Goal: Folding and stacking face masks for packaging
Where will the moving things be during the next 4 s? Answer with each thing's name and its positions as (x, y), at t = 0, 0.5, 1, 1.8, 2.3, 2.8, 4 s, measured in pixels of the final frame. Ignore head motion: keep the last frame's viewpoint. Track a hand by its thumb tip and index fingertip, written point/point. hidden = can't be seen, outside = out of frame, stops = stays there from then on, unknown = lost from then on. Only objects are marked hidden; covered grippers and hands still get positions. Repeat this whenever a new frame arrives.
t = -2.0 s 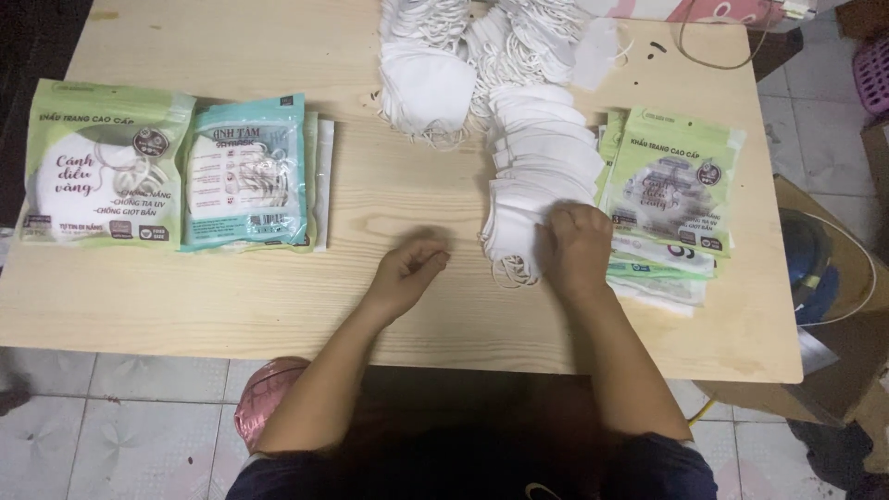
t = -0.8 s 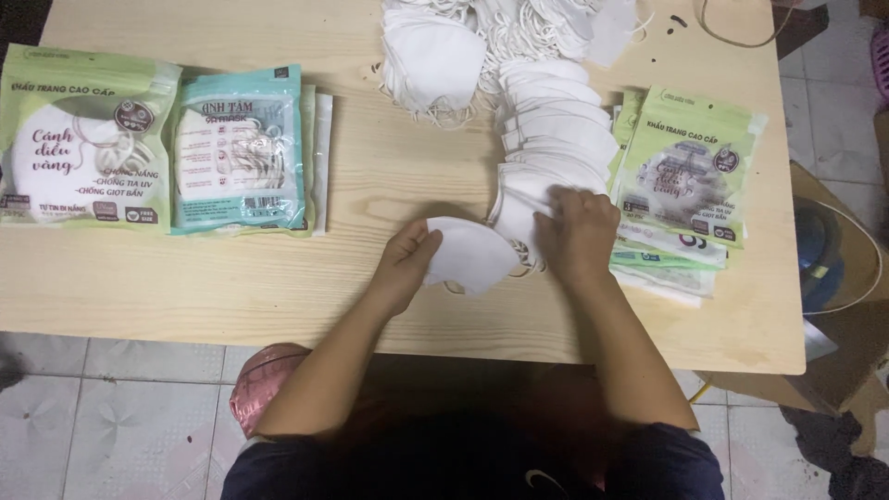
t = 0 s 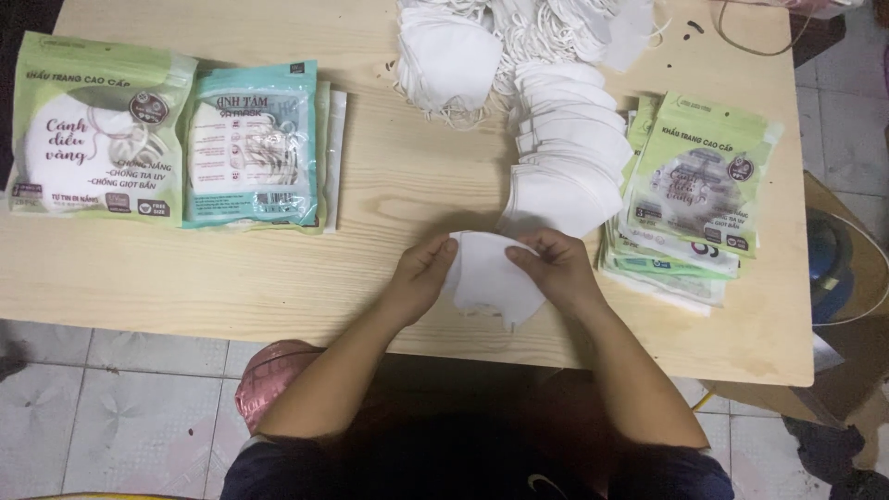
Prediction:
stack of white face masks: (492, 275) (486, 267) (487, 267) (487, 273) (487, 273) (480, 255) (480, 267)
white face mask: (558, 199) (558, 199) (541, 207) (495, 270) (490, 273) hidden hidden
white face mask: hidden hidden hidden (560, 199) (560, 199) (539, 204) (504, 264)
left hand: (447, 242)/(470, 242) (448, 244)/(468, 244) (443, 240)/(461, 232) (446, 242)/(465, 238) (449, 242)/(467, 242) (442, 226)/(457, 218) (445, 235)/(459, 231)
right hand: (513, 253)/(515, 246) (526, 233)/(536, 226) (555, 214)/(572, 201) (519, 247)/(521, 238) (507, 248)/(508, 239) (552, 214)/(568, 186) (526, 251)/(524, 241)

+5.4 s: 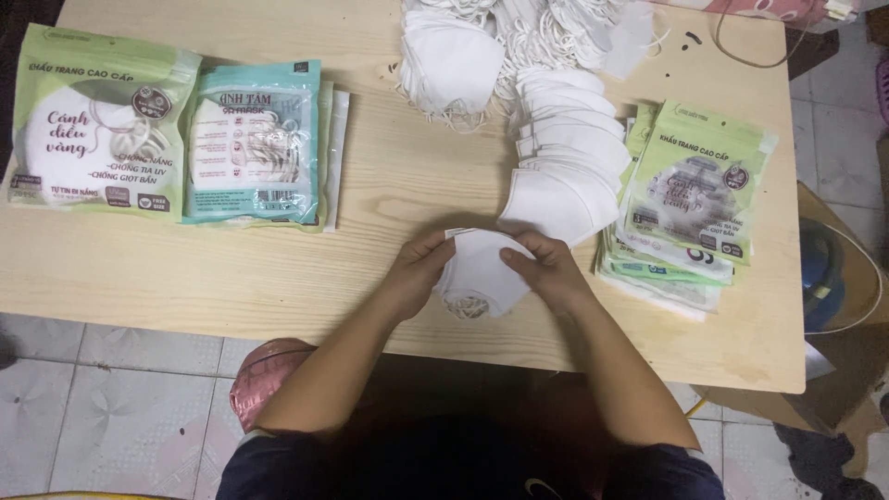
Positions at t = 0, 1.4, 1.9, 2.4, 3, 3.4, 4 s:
white face mask: (553, 204) (539, 209) (510, 264) (490, 271) hidden hidden hidden
white face mask: hidden hidden (558, 201) (558, 201) (529, 215) (568, 220) (497, 265)
right hand: (499, 252)/(501, 257) (568, 205)/(573, 206) (528, 246)/(531, 236) (501, 254)/(504, 245) (555, 210)/(566, 208) (615, 209)/(626, 205) (525, 243)/(527, 237)

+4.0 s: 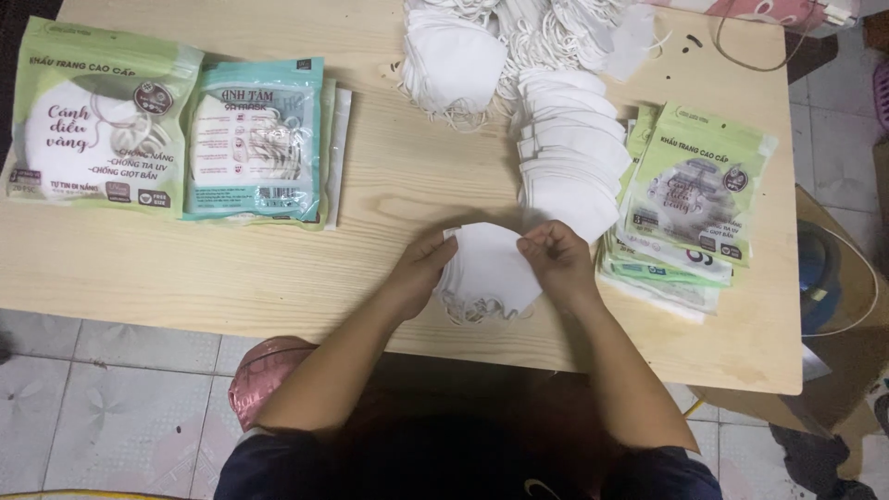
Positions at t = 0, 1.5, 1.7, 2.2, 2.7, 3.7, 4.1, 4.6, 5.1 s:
white face mask: (569, 201) (569, 201) (558, 205) (557, 204) (583, 222) (492, 268) hidden hidden hidden
white face mask: hidden hidden hidden hidden hidden (557, 200) (554, 207) (523, 258) (494, 272)
left hand: (454, 240)/(470, 231) (462, 247)/(471, 238) (461, 247)/(471, 238) (461, 249)/(472, 241) (461, 246)/(470, 238) (456, 250)/(460, 236) (464, 259)/(482, 236) (464, 242)/(475, 238) (462, 247)/(472, 242)
right hand: (525, 243)/(527, 238) (558, 217)/(564, 209) (575, 223)/(602, 189) (579, 223)/(599, 196) (606, 219)/(620, 216) (566, 220)/(581, 198) (567, 215)/(583, 210) (542, 251)/(543, 248) (553, 230)/(566, 221)

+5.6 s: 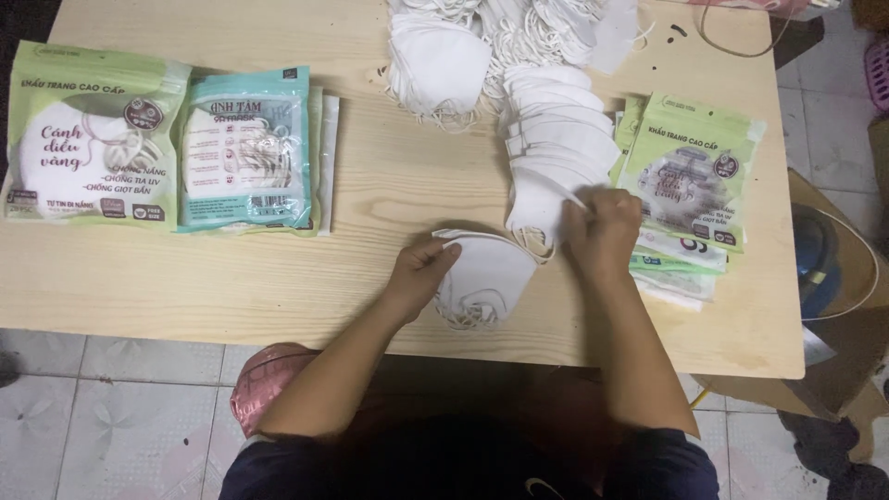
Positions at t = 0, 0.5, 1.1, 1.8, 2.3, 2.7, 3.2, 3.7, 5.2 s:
stack of white face masks: (485, 275) (486, 274) (489, 275) (463, 297) (479, 312) (485, 331) (486, 297) (480, 289) (486, 289)
bundle of white face masks: (439, 65) (439, 65) (439, 65) (421, 64) (452, 127) (543, 226) (551, 192) stops
white face mask: (543, 200) (506, 261) (491, 273) hidden hidden hidden hidden hidden hidden
white face mask: hidden hidden hidden hidden hidden hidden (542, 217) (512, 284) (489, 286)
left hand: (454, 248)/(462, 249) (451, 243)/(465, 253) (458, 245)/(465, 256) (459, 256)/(435, 274) (465, 268)/(451, 289) (474, 275)/(474, 288) (469, 258)/(468, 275) (458, 254)/(466, 266) (453, 256)/(464, 251)
right hand: (566, 203)/(581, 200) (530, 243)/(536, 244) (505, 196)/(513, 178) (406, 84)/(437, 19) (457, 145)/(488, 93) (540, 232)/(554, 182) (552, 212)/(557, 185) (514, 267)/(516, 263) (547, 226)/(565, 192)

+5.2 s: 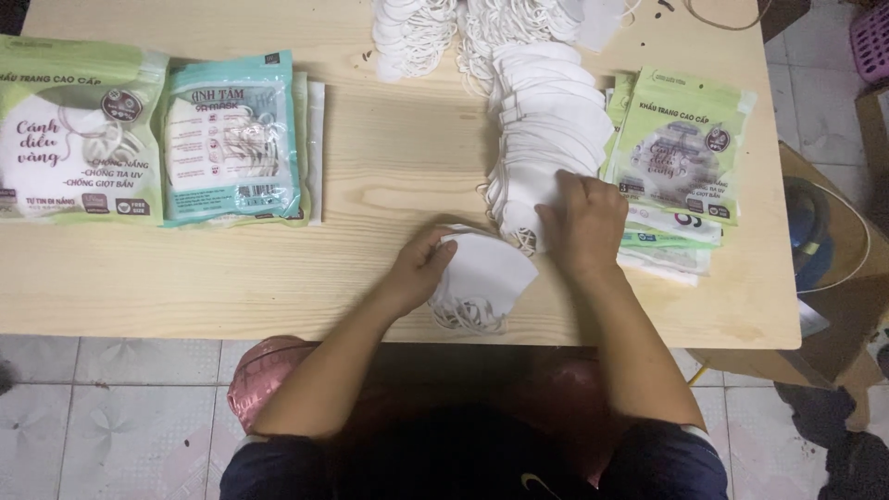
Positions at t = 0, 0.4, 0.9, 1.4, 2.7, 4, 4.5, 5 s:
white face mask: (533, 201) (546, 210) (486, 272) hidden hidden hidden hidden hidden
white face mask: hidden hidden (546, 195) (534, 194) (502, 260) (497, 265) hidden hidden
white face mask: hidden hidden hidden hidden (548, 189) (535, 196) (541, 237) (497, 260)
left hand: (450, 243)/(461, 238) (452, 244)/(473, 244) (460, 240)/(470, 254) (456, 239)/(468, 238) stops
right hand: (544, 210)/(561, 174) (583, 193)/(581, 191) (494, 250)/(493, 244) (546, 201)/(562, 167) (514, 245)/(519, 243) (542, 208)/(558, 186) (548, 225)/(556, 220) (506, 242)/(511, 250)

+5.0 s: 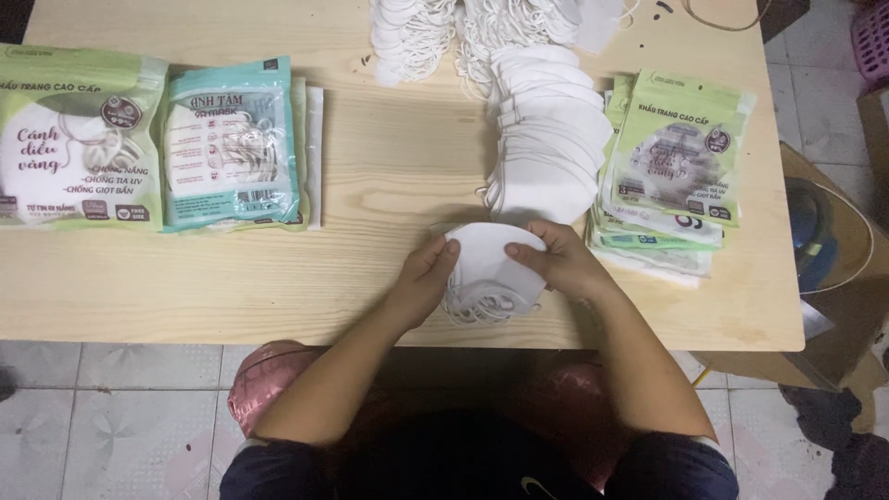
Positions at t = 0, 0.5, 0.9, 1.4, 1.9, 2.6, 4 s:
white face mask: (546, 193) (546, 193) (531, 202) (571, 221) (498, 267) (487, 273) (490, 275)
right hand: (505, 246)/(511, 254) (545, 204)/(565, 177) (548, 206)/(562, 187) (603, 208)/(636, 196) (514, 255)/(520, 232) (505, 248)/(503, 235) (506, 242)/(508, 231)

